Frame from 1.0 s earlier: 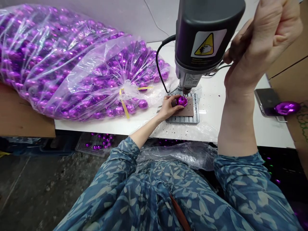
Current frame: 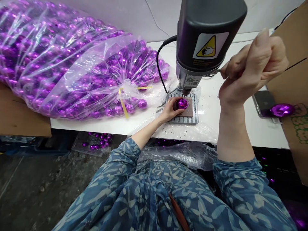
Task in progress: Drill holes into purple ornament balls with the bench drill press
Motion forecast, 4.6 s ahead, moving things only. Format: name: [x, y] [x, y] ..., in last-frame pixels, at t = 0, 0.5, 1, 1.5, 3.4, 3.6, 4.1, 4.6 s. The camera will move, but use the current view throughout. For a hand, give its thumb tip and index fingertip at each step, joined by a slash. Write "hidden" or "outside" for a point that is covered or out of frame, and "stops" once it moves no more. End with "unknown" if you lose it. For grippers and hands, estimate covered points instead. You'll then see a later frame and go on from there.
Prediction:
drill press feed lever: [222, 70] [218, 75] [216, 78] [220, 71] [228, 59] [226, 59] [223, 63] [226, 65]
purple ornament ball: hidden hidden hidden hidden [143, 81] [151, 85] [158, 99] [176, 100]
left hand: [185, 110]/[183, 99] [184, 110]/[182, 99] [184, 110]/[182, 99] [185, 110]/[182, 98] [151, 84]/[149, 78] [152, 84]/[152, 80] [160, 96]/[156, 94] [176, 99]/[175, 96]
right hand: [271, 34]/[242, 66] [240, 73]/[234, 89] [231, 85]/[225, 97] [251, 60]/[236, 83] outside/[260, 40] outside/[258, 42] outside/[255, 43] [293, 2]/[257, 41]

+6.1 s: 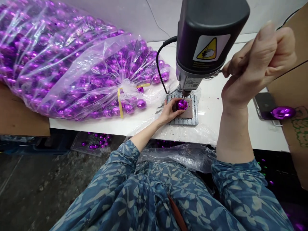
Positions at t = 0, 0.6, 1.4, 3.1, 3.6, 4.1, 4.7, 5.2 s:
drill press feed lever: [223, 71] [218, 77] [217, 79] [225, 64] [224, 65] [225, 67] stops
purple ornament ball: [140, 89] [140, 89] [140, 89] [139, 84] [153, 98] [170, 102] [179, 103] [181, 105]
left hand: [184, 111]/[182, 100] [184, 111]/[182, 100] [184, 110]/[182, 100] [148, 89]/[146, 84] [154, 93]/[157, 89] [175, 103]/[171, 95] [181, 109]/[180, 96] [183, 111]/[181, 99]
right hand: [285, 25]/[252, 60] [247, 75]/[232, 89] [228, 92]/[220, 99] outside/[252, 49] outside/[256, 43] [291, 5]/[262, 43] [281, 3]/[259, 45] [280, 4]/[259, 45]

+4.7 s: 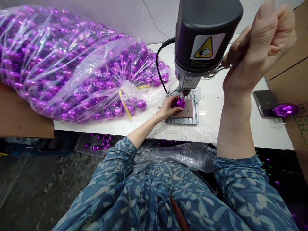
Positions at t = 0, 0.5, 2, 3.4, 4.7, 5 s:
drill press feed lever: [223, 66] [222, 66] [216, 77] hidden hidden [221, 64]
purple ornament ball: hidden hidden hidden hidden [163, 99] [162, 109]
left hand: [182, 109]/[180, 96] [184, 110]/[182, 99] [185, 110]/[182, 99] [160, 125]/[165, 127] [158, 97]/[155, 90] [168, 111]/[166, 105]
right hand: [271, 3]/[255, 43] [270, 4]/[255, 43] [235, 83]/[226, 94] unknown

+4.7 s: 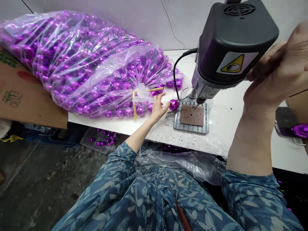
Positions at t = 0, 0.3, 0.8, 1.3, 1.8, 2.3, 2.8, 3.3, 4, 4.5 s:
drill press feed lever: hidden [247, 80] [248, 82] [246, 84] [250, 83] [250, 82] [245, 86] [238, 90] [234, 92] [247, 83]
purple ornament ball: [174, 105] [171, 114] [169, 119] [172, 115] [188, 108] [192, 112] [193, 112] [193, 112] [193, 112] [190, 113]
left hand: [169, 102]/[167, 95] [176, 117]/[175, 110] [172, 122]/[173, 118] [172, 114]/[171, 108] [189, 111]/[187, 103] [195, 118]/[192, 107] [196, 118]/[193, 108] [196, 118]/[193, 107] [197, 119]/[193, 107] [194, 120]/[190, 109]

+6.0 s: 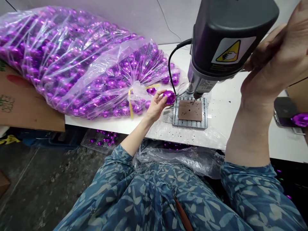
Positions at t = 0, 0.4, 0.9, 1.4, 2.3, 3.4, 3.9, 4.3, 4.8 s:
drill press feed lever: [244, 70] [246, 70] [246, 71] [243, 72] [234, 82] [244, 69] [244, 68] [244, 69] [244, 72]
purple ornament ball: [168, 98] [183, 103] [189, 106] [191, 107] [191, 107] [179, 148] hidden hidden hidden
purple ornament ball: [151, 91] [151, 91] [151, 91] [151, 91] [151, 91] [151, 91] [155, 86] [157, 93] [176, 105]
left hand: [167, 97]/[166, 91] [185, 107]/[180, 100] [190, 113]/[187, 101] [194, 112]/[190, 103] [195, 112]/[190, 103] [180, 150]/[178, 145] [159, 87]/[158, 86] [161, 93]/[160, 87] [173, 104]/[172, 101]
right hand: outside/[278, 44] outside/[290, 43] outside/[280, 43] outside/[274, 55] [246, 101]/[242, 86] outside/[276, 48] outside/[272, 51] outside/[272, 48] outside/[281, 36]

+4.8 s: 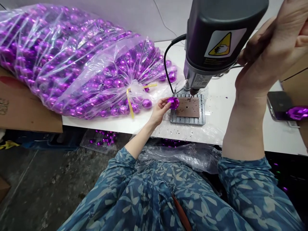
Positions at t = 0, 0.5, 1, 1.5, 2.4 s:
drill press feed lever: [238, 65] [238, 66] [238, 65] [234, 67] [230, 76]
purple ornament ball: [173, 103] [186, 102] [189, 104] stops
left hand: [171, 101]/[169, 99] [187, 102]/[182, 98] [189, 109]/[187, 99] stops
right hand: outside/[273, 28] outside/[277, 34] outside/[276, 35] [296, 11]/[269, 53] [261, 77]/[247, 92]

